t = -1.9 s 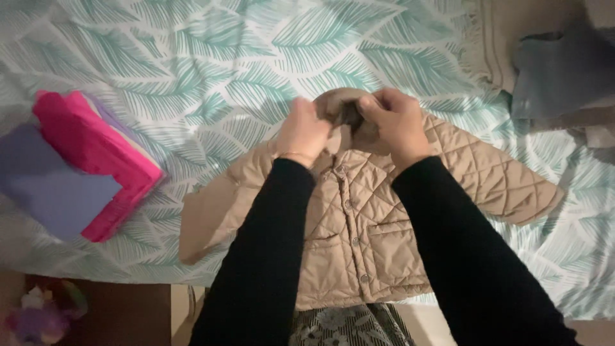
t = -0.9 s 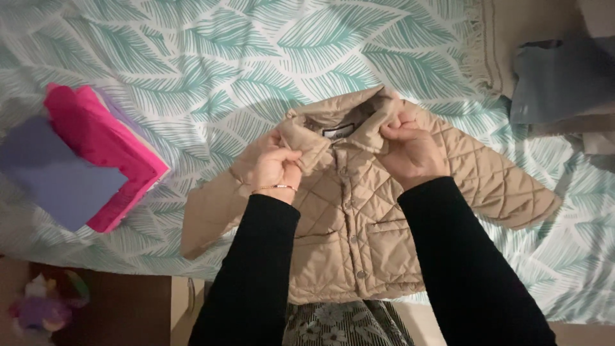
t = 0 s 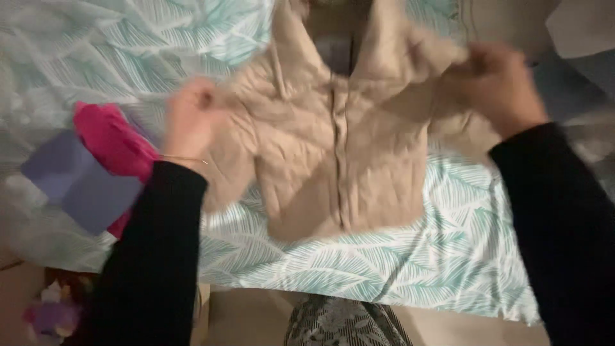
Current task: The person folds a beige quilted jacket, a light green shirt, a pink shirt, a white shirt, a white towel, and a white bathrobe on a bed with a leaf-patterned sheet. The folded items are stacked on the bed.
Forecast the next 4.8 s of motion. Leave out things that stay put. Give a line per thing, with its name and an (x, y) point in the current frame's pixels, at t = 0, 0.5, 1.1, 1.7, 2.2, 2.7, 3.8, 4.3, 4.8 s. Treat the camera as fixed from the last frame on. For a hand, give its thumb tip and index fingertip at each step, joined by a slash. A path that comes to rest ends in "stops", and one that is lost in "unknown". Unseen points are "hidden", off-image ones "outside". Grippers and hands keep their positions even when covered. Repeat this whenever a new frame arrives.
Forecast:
beige quilted jacket: (338, 130) (320, 129) (322, 134) (323, 140) (327, 139) (327, 137) (334, 181) (320, 149) (325, 147)
left hand: (227, 111)/(223, 99) (235, 209)/(240, 211) (217, 162)/(222, 173) (313, 218)/(319, 202) (257, 156)/(261, 131) (339, 208)/(323, 201) (272, 199)/(279, 196) (273, 159)/(234, 150) (280, 156)/(254, 162)
right hand: (444, 84)/(453, 74) (431, 169)/(426, 178) (463, 119)/(454, 126) (422, 156)/(423, 145) (469, 146)/(480, 131) (378, 174)/(366, 166) (407, 187)/(394, 182) (367, 148)/(391, 132) (364, 146)/(398, 145)

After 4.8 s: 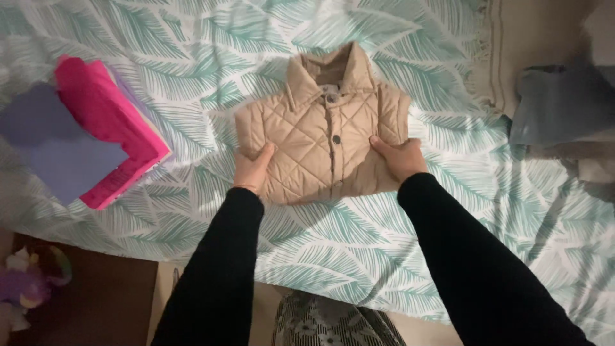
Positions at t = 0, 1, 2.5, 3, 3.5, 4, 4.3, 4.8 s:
beige quilted jacket: (325, 136) outside (15, 11) stops
light green cloth: hidden hidden hidden hidden hidden (336, 178) (347, 257) (356, 141)
salmon pink cloth: hidden hidden hidden hidden outside (446, 192) stops
left hand: (276, 141)/(248, 146) outside (271, 202)/(264, 187) (287, 243)/(275, 227) (309, 220)/(310, 206) (421, 162)/(381, 145) (367, 165)/(353, 156) (198, 69)/(214, 75)
right hand: (367, 140)/(403, 144) (94, 7)/outside (370, 202)/(366, 189) unknown

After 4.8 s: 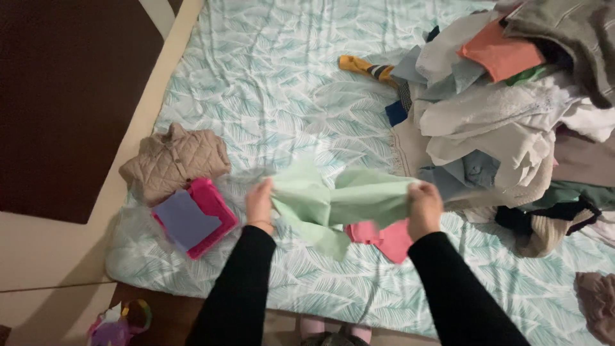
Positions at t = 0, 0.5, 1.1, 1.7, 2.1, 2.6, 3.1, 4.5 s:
light green cloth: (334, 202) (324, 186) (320, 175) (316, 181) (324, 206) (341, 193) (309, 180) (286, 210)
left hand: (269, 180)/(272, 183) (253, 145)/(236, 140) (233, 161)/(233, 141) (226, 189)/(226, 188) (250, 161)/(248, 160) (317, 188)/(336, 164) (272, 187)/(276, 176) (267, 223)/(265, 222)
right hand: (411, 186)/(414, 185) (401, 166)/(401, 152) (412, 148)/(409, 136) (423, 184)/(415, 170) (396, 151)/(405, 149) (348, 185)/(352, 168) (346, 176)/(344, 168) (306, 218)/(310, 208)

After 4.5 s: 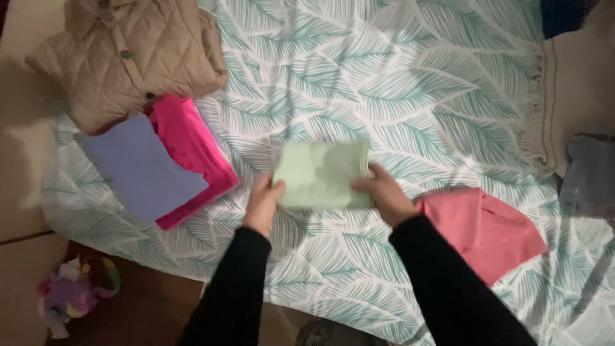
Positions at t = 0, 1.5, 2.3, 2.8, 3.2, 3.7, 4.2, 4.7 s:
light green cloth: (323, 174) (294, 68) stops
salmon pink cloth: (483, 234) (382, 253) (353, 260) (371, 203) (391, 201) (399, 227) (364, 218) (360, 209)
left hand: (287, 179)/(283, 173) (366, 242)/(365, 229) (313, 229)/(328, 232) (300, 214)/(291, 169) (297, 197)/(295, 180) (270, 227)/(263, 234) (281, 198)/(274, 194) (311, 242)/(300, 239)
right hand: (351, 185)/(356, 164) (418, 278)/(436, 249) (402, 232)/(396, 228) (491, 192)/(497, 161) (472, 220)/(479, 191) (519, 230)/(512, 236) (436, 201)/(447, 191) (425, 233)/(429, 227)

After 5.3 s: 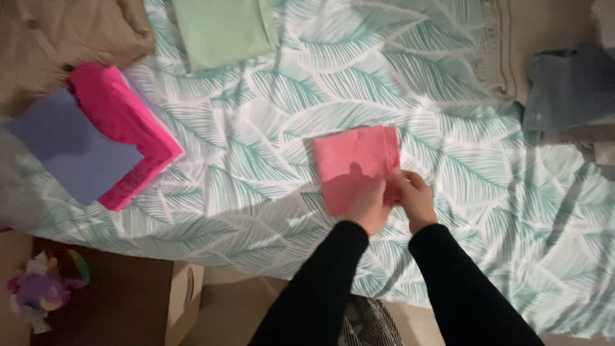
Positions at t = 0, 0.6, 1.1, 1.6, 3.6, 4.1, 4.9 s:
salmon pink cloth: (357, 165) (364, 174) (275, 121) (222, 30) stops
bunch of olive and orange clothes: hidden hidden hidden hidden outside (592, 173) (553, 258)
left hand: (387, 206)/(386, 185) (338, 170)/(331, 171) (232, 120)/(225, 117) (225, 119)/(210, 103) (320, 240)/(313, 229) (396, 224)/(390, 206) (571, 143)/(511, 73)
right hand: (395, 173)/(395, 172) (395, 196)/(399, 212) (303, 123)/(313, 100) (328, 99)/(314, 88) outside (529, 231)/(516, 212) outside

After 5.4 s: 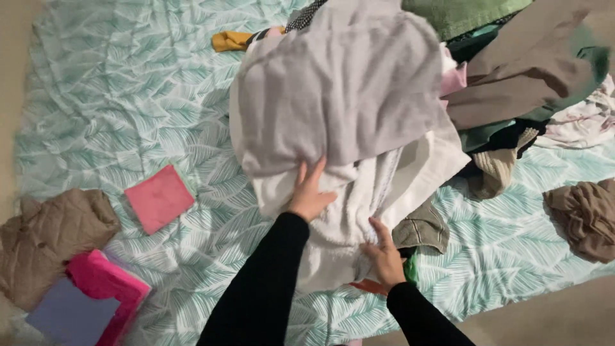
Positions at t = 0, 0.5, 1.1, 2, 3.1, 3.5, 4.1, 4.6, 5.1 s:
light grey towel: (341, 86) (341, 86) (277, 107) (129, 180) (112, 198) (166, 233) (258, 296) (256, 296) (261, 299)
white towel with patterned trim: (346, 226) (318, 243) stops
left hand: (337, 197)/(324, 159) (326, 227)/(322, 203) (285, 208)/(244, 180) outside/(2, 223) outside (31, 300)/(25, 294) outside (193, 312)/(188, 302) (180, 270)/(179, 268)
right hand: (362, 240)/(370, 215) (400, 129)/(399, 140) (257, 234)/(270, 214) (195, 122)/(191, 84) (210, 64)/(226, 63) (275, 163)/(289, 163) (360, 310)/(361, 292) (301, 240)/(300, 229) (293, 225)/(301, 219)

